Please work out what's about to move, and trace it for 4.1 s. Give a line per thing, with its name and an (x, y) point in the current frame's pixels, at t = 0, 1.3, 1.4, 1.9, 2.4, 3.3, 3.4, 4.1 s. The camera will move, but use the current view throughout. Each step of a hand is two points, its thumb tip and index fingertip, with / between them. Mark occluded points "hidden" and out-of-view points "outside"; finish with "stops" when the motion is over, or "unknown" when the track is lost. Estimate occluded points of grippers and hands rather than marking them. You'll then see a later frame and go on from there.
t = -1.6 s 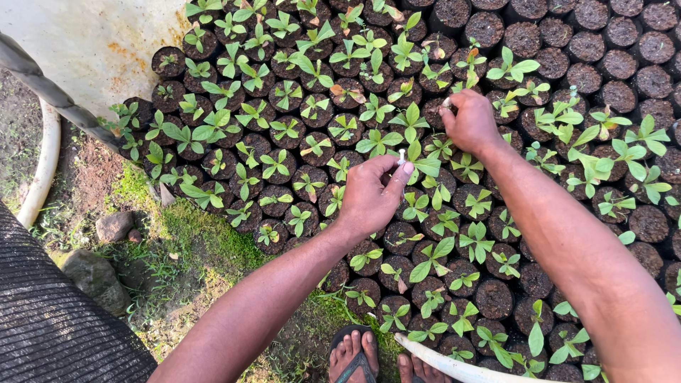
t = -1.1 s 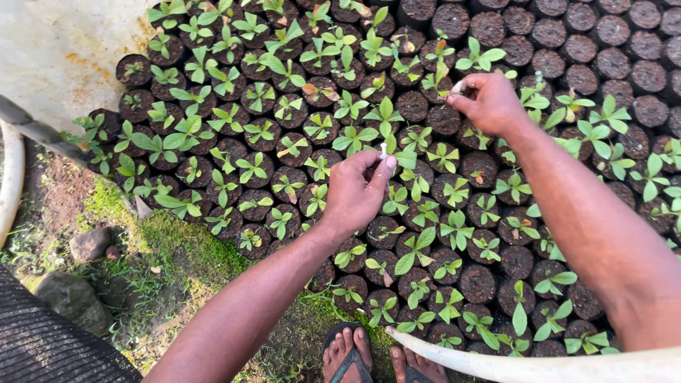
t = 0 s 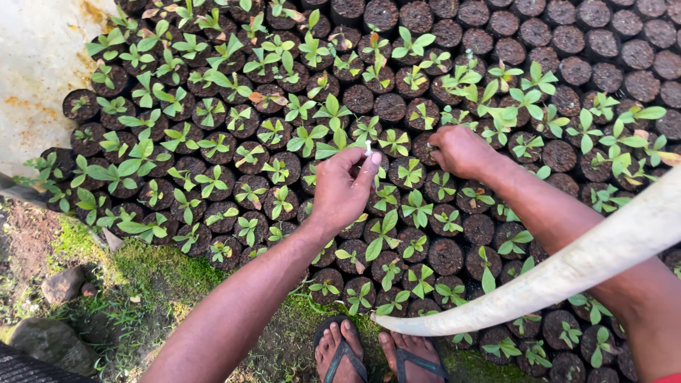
thin white stick: (376, 179) hidden hidden hidden hidden (409, 170) (411, 165) (409, 142)
left hand: (379, 157)/(374, 161) (376, 156)/(373, 161) (377, 157)/(374, 160) (381, 156)/(377, 160) (381, 155)/(379, 162) (416, 151)/(411, 159) (418, 147)/(414, 154) (412, 118)/(408, 132)
right hand: (434, 156)/(435, 145) (482, 134)/(476, 128) (480, 142)/(478, 134) (461, 153)/(476, 139) (462, 153)/(471, 137) (452, 140)/(459, 138) (452, 136)/(460, 134) (437, 115)/(431, 118)

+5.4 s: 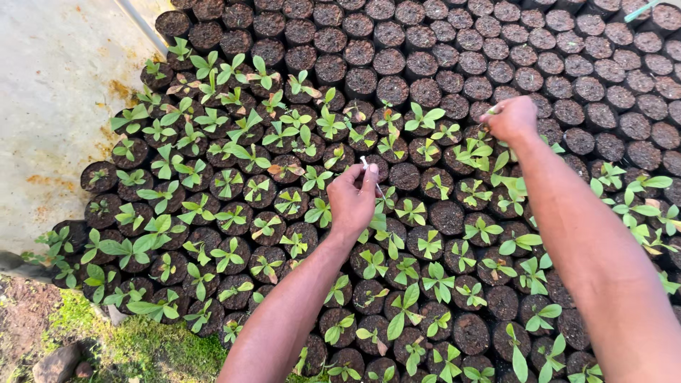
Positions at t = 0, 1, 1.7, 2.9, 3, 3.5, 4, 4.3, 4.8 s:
thin white stick: (377, 186) (228, 216) (305, 198) (295, 209) (294, 208) (285, 211) (276, 214) (271, 218) (266, 221)
left hand: (374, 167)/(376, 176) (212, 197)/(224, 206) (300, 180)/(303, 188) (290, 189)/(293, 194) (289, 189)/(292, 194) (278, 192)/(282, 197) (268, 193)/(271, 199) (259, 198)/(264, 203) (254, 202)/(257, 206)
right hand: (480, 119)/(489, 118) outside (364, 193)/(372, 184) (354, 182)/(359, 179) (356, 171)/(362, 168) (338, 175)/(339, 170) (324, 163)/(329, 160) (304, 174)/(308, 170) (304, 180)/(311, 172)

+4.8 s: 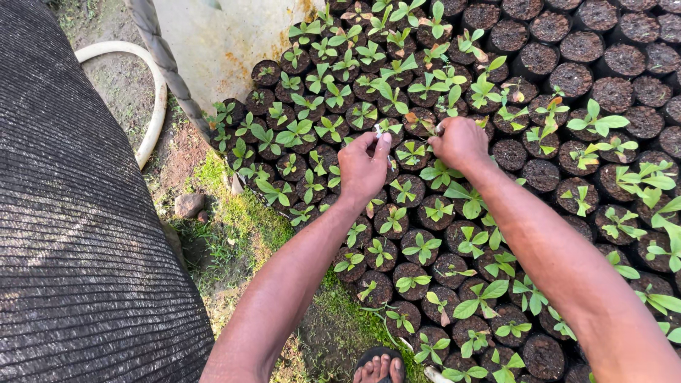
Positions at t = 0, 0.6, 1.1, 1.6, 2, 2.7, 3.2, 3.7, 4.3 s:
thin white stick: (388, 159) (381, 160) (380, 160) (383, 152) (350, 115) (379, 162) (383, 180) (377, 179) (373, 175)
withered seedling with orange leaf: (418, 120) (415, 119) (413, 113) (428, 102) (298, 331) hidden hidden hidden hidden
left hand: (388, 136)/(387, 143) (381, 139)/(380, 146) (380, 139)/(381, 148) (381, 129)/(382, 137) (343, 89)/(349, 101) (378, 135)/(377, 145) (382, 154)/(381, 163) (377, 154)/(376, 163) (372, 150)/(373, 157)
right hand: (432, 142)/(442, 138) (421, 132)/(431, 118) (421, 123)/(427, 119) (427, 117)/(431, 114) (349, 278)/(329, 271) (416, 147)/(419, 146) (404, 170)/(414, 164) (408, 162)/(415, 158) (403, 161)/(410, 159)

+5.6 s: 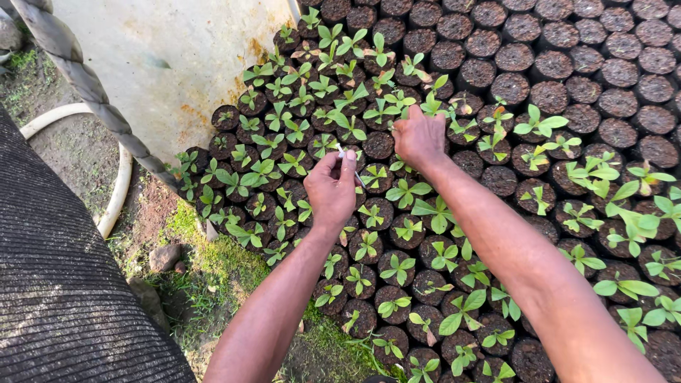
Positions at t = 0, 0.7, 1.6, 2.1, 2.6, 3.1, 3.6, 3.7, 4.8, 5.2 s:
thin white stick: (355, 176) (359, 174) (359, 176) (371, 176) (372, 175) (374, 175) (373, 177) (371, 177) (366, 178) (360, 180)
left hand: (351, 153)/(355, 161) (356, 152)/(359, 161) (356, 155)/(358, 161) (369, 155)/(370, 163) (370, 156)/(371, 166) (372, 155)/(374, 165) (370, 157)/(371, 165) (369, 157)/(371, 167) (364, 159)/(366, 168) (357, 157)/(361, 167)
right hand: (393, 135)/(396, 130) (399, 137)/(401, 127) (417, 98)/(417, 98) (461, 109)/(472, 101) (468, 100)/(473, 100) (454, 107)/(461, 102) (462, 102)/(467, 104) (472, 100)/(479, 99) (445, 126)/(452, 116) (472, 95)/(477, 93)

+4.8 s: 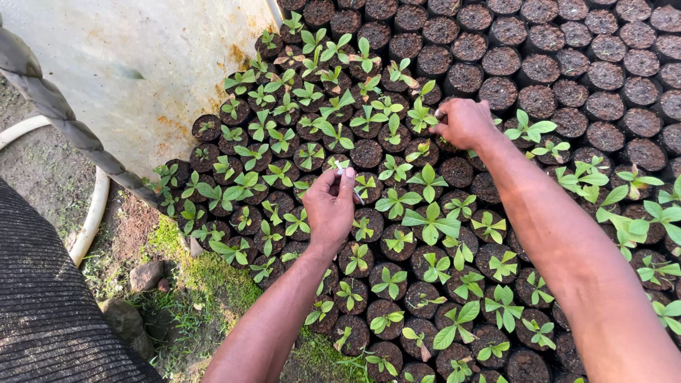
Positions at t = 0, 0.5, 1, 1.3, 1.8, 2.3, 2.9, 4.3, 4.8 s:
thin white stick: (354, 191) (348, 195) (364, 155) (425, 215) (540, 301) (643, 379) outside (444, 220) (452, 256)
left hand: (352, 172)/(354, 180) (344, 171)/(348, 180) (351, 125)/(361, 132) (415, 170)/(417, 179) (488, 246)/(478, 250) (626, 328)/(607, 330) outside (440, 184)/(433, 186) (450, 237)/(442, 237)
right hand: (432, 132)/(438, 122) (458, 101)/(462, 98) (325, 328)/(299, 331) outside/(347, 377) outside outside outside (516, 223)/(519, 216) (495, 200)/(497, 194)

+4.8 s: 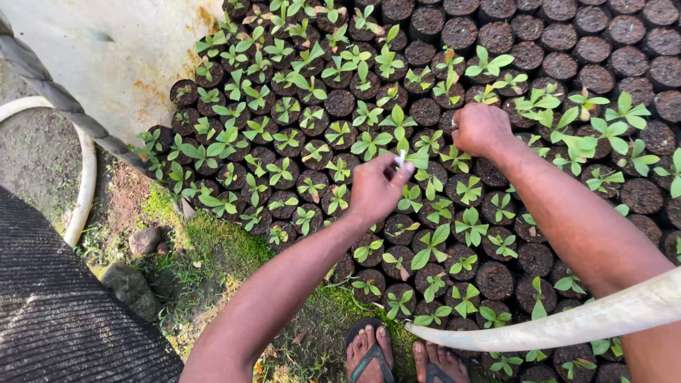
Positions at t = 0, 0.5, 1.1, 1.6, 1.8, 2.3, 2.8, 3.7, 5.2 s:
thin white stick: (408, 176) (421, 209) (406, 206) (404, 236) (407, 252) stops
soil-filled black polybag: (449, 121) (449, 121) (449, 121) (450, 117) (446, 123) (449, 123) (452, 138) (357, 138) (552, 161)
soil-filled black polybag: (425, 112) (425, 112) (425, 112) (425, 112) (425, 112) (425, 112) (425, 112) (412, 115) (648, 198)
left hand: (411, 167)/(406, 169) (430, 221)/(418, 214) (414, 214)/(408, 212) (420, 237)/(399, 227) (424, 211)/(405, 203) (441, 154)/(420, 133) (472, 167)/(440, 131) (380, 157)/(348, 121) (537, 188)/(522, 140)
right hand: (458, 136)/(460, 131) (466, 138)/(462, 132) (473, 139)/(468, 136) (470, 136)/(461, 133) (465, 140)/(459, 139) (471, 138)/(463, 136) (469, 138)/(468, 138) (423, 117)/(436, 121) outside

